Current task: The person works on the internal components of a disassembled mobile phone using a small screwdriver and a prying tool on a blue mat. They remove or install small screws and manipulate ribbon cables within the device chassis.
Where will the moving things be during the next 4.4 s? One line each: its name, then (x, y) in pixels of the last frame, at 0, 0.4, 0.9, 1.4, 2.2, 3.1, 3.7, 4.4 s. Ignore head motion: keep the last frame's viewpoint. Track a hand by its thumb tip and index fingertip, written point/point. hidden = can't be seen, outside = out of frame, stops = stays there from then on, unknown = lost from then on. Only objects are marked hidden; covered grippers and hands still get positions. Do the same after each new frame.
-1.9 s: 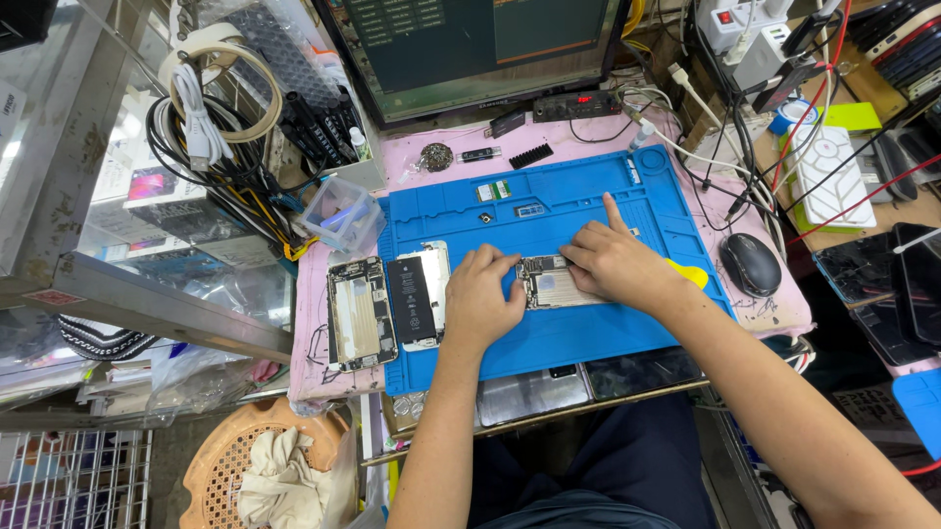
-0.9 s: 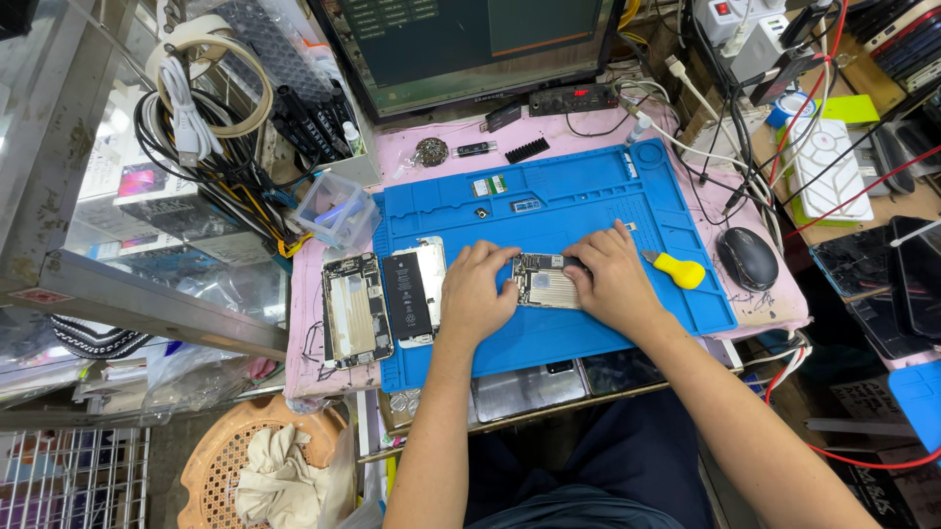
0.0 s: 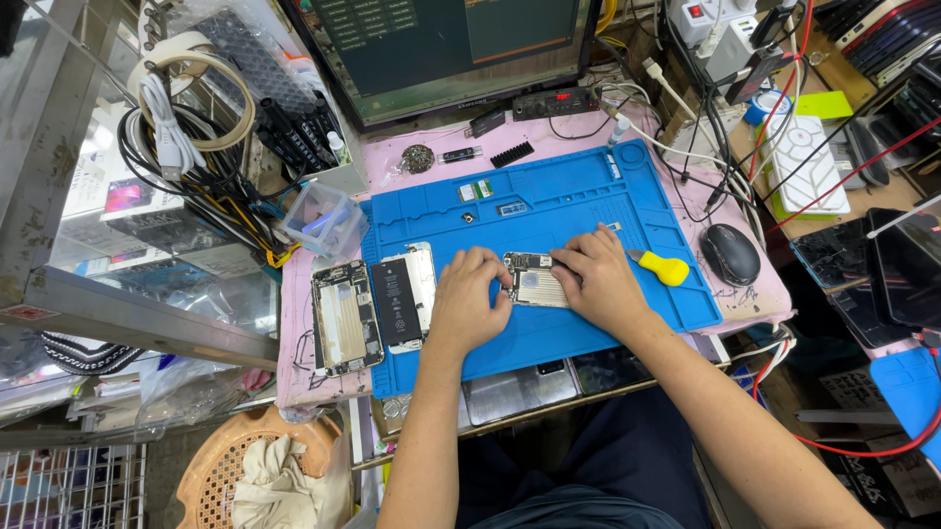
left hand: (502, 295)/(503, 287) (500, 295)/(503, 289) (506, 290)/(501, 286) (491, 279)/(488, 284) (519, 295)/(512, 290) (517, 285)/(499, 280) (520, 287)/(500, 283) (500, 301)/(502, 268)

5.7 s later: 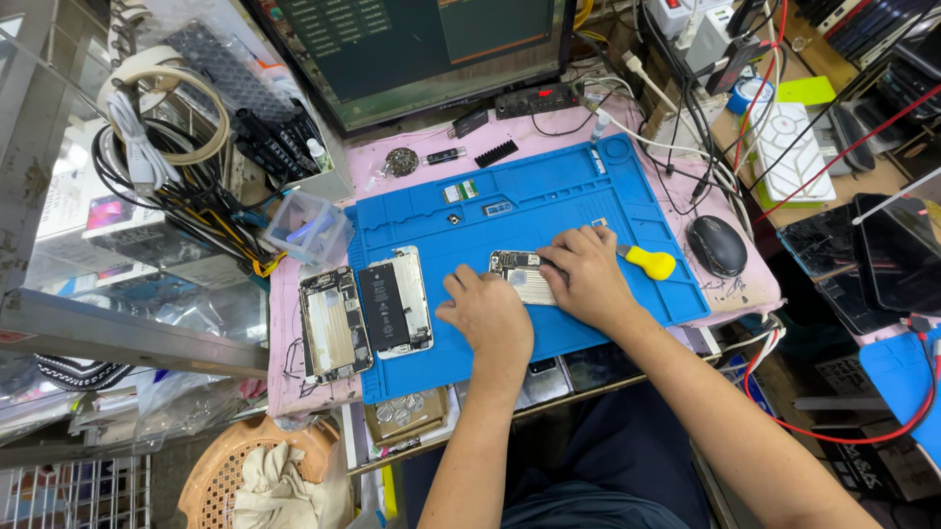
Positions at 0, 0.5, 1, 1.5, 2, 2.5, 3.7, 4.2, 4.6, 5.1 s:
silver phone rear housing: (544, 279) (544, 278) (544, 282) (543, 277) (543, 280) (543, 286) (540, 291) (543, 311) stops
narrow L-shaped phone logic board: (532, 260) (532, 260) (538, 263) (532, 257) (534, 258) (534, 265) (540, 261) (544, 269) (546, 279) (543, 271)
left hand: (500, 290)/(493, 288) (500, 292)/(485, 287) (482, 292)/(474, 272) (489, 294)/(488, 275) (486, 294)/(488, 274) (488, 295)/(492, 277) (491, 276)/(489, 260) (497, 283)/(495, 265) (497, 285)/(495, 273) (494, 282)/(498, 277)
right hand: (545, 271)/(541, 256) (546, 271)/(542, 258) (544, 273)/(543, 258) (543, 266)/(538, 254) (543, 268)/(543, 253) (541, 279)/(547, 266) (545, 276)/(555, 270) (549, 281)/(546, 276) (550, 289)/(561, 278) (553, 279)/(547, 274)

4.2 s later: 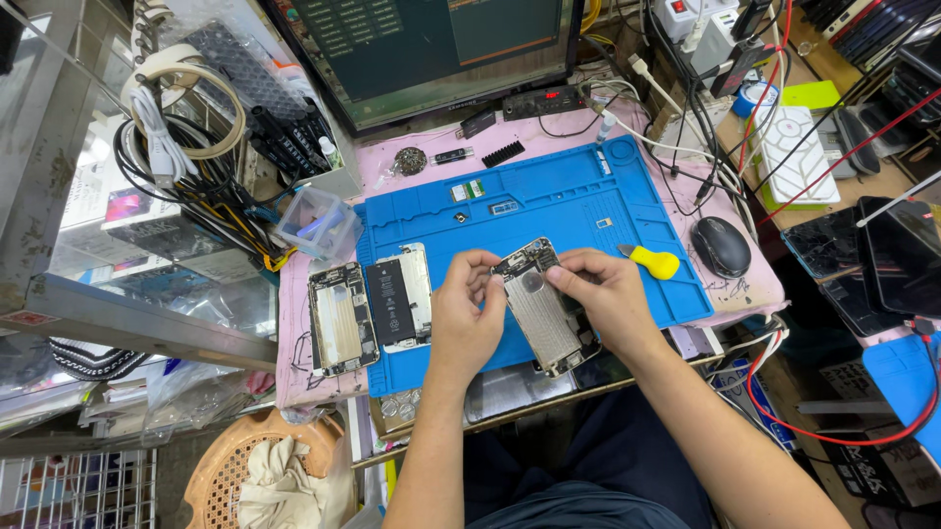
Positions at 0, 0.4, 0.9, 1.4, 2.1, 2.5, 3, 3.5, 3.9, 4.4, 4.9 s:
silver phone rear housing: (545, 306) (545, 301) (544, 305) (537, 317) (534, 323) stops
narrow L-shaped phone logic board: (547, 264) (548, 273) (546, 266) (534, 277) (532, 283) (531, 282) (532, 280) (533, 277) (531, 274) (533, 267) (533, 263)
left hand: (500, 277)/(498, 260) (500, 279)/(498, 268) (498, 276)/(501, 271) (515, 276)/(509, 271) (512, 283)/(508, 275) (512, 279)/(509, 276) (510, 283)/(503, 275) (486, 273)/(483, 274) (496, 288)/(490, 263) stops
right hand: (552, 276)/(549, 271) (553, 283)/(564, 272) (556, 274)/(550, 269) (538, 285)/(533, 283) (526, 287)/(529, 292) (526, 286)/(527, 291) (531, 285)/(531, 292) (533, 280)/(533, 286) (533, 275)/(538, 276) (540, 260)/(536, 272) (543, 261)/(535, 253)

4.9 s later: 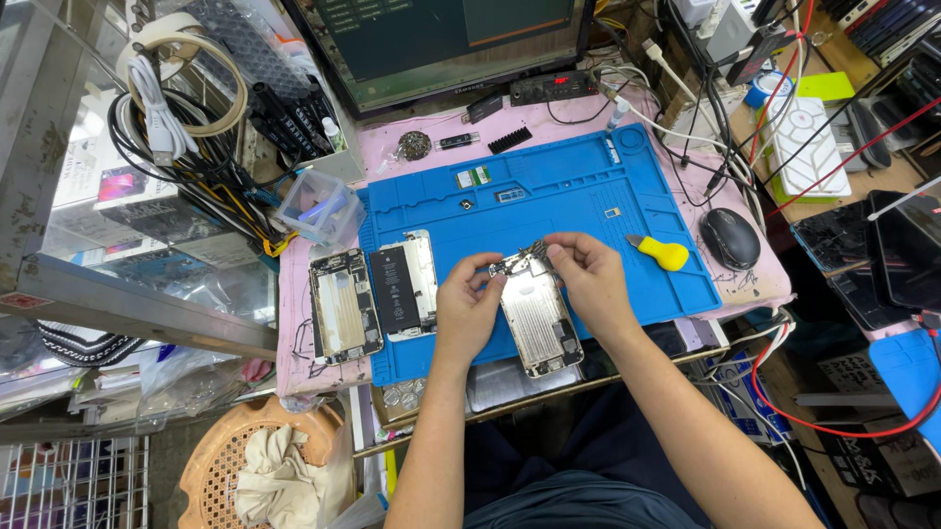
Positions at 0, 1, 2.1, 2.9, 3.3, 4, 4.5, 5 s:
silver phone rear housing: (537, 313) (540, 312) (557, 324) (542, 305) (539, 308) (528, 300) (523, 281) (537, 287)
narrow L-shaped phone logic board: (541, 253) (547, 274) (600, 290) (551, 279) (546, 280) (571, 258) (605, 251) (578, 203)
left hand: (504, 277)/(501, 257) (505, 286)/(510, 261) (521, 336)/(512, 334) (509, 310)/(530, 294) (505, 322)/(526, 305) (500, 286)/(501, 239) (507, 311)/(465, 261) (523, 322)/(468, 271)
right hand: (551, 251)/(543, 243) (557, 278)/(550, 265) (606, 346)/(598, 354) (563, 292)/(559, 288) (567, 293)/(550, 290) (574, 263)/(573, 246) (617, 240)/(617, 226) (585, 194)/(583, 170)

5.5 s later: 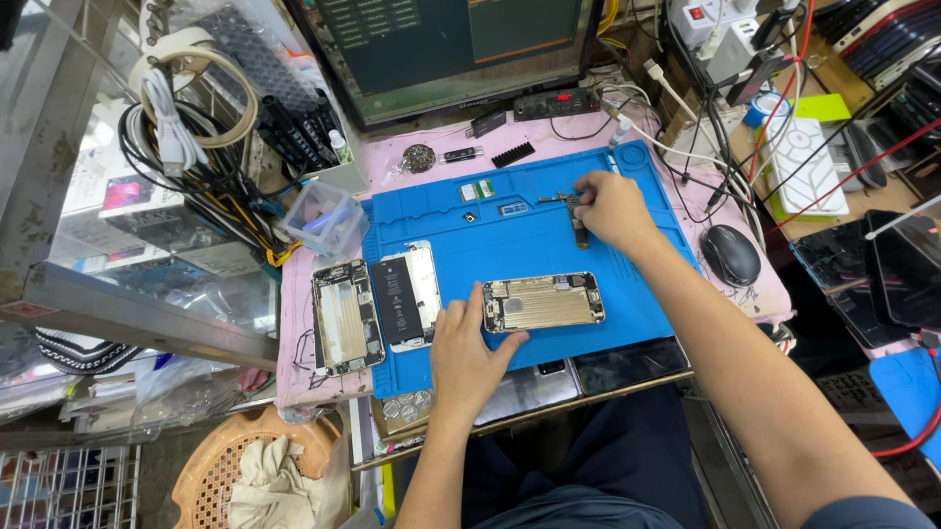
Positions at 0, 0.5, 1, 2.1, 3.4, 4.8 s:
silver phone rear housing: (543, 303) (536, 292) (532, 287) (532, 292) (529, 294) (439, 311)
left hand: (528, 338)/(473, 285) (504, 317)/(474, 271) (495, 283)/(483, 246) (501, 289)/(481, 244) (514, 333)/(468, 264) (432, 357)/(379, 312)
right hand: (578, 212)/(578, 188) (571, 293)/(573, 271) (560, 315)/(558, 287) (562, 306)/(556, 297) (593, 279)/(588, 258) (885, 279)/(900, 263)

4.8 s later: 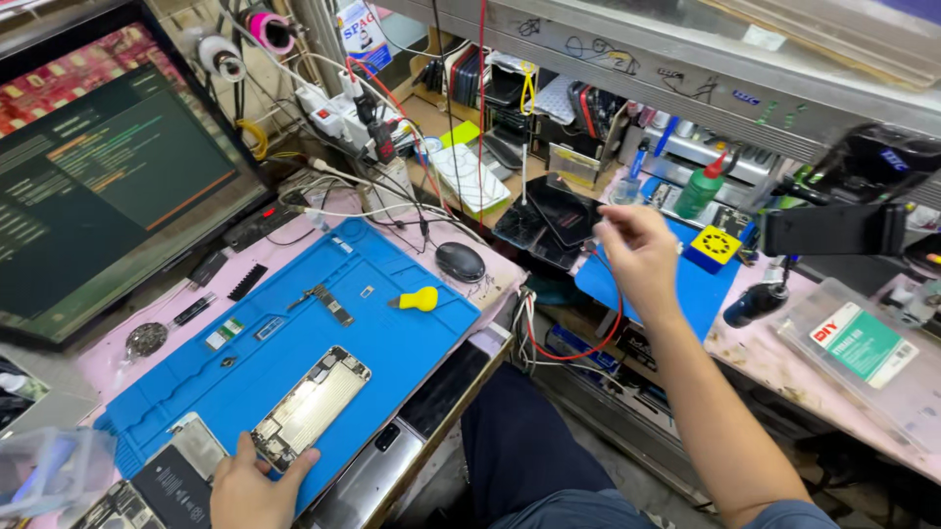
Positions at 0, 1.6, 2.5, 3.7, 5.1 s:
silver phone rear housing: (310, 408) (360, 371) (367, 354) stops
small screwdriver with red cap: hidden (672, 199) (449, 351) (330, 377) (379, 333)
left hand: (316, 457)/(243, 440) (361, 418)/(291, 385) (411, 358)/(412, 345) (341, 396)/(345, 396) (383, 364)/(383, 355)
right hand: (601, 227)/(604, 213) (704, 192)/(697, 199) (478, 339)/(473, 305) (916, 81)/outside (571, 242)/(584, 204)

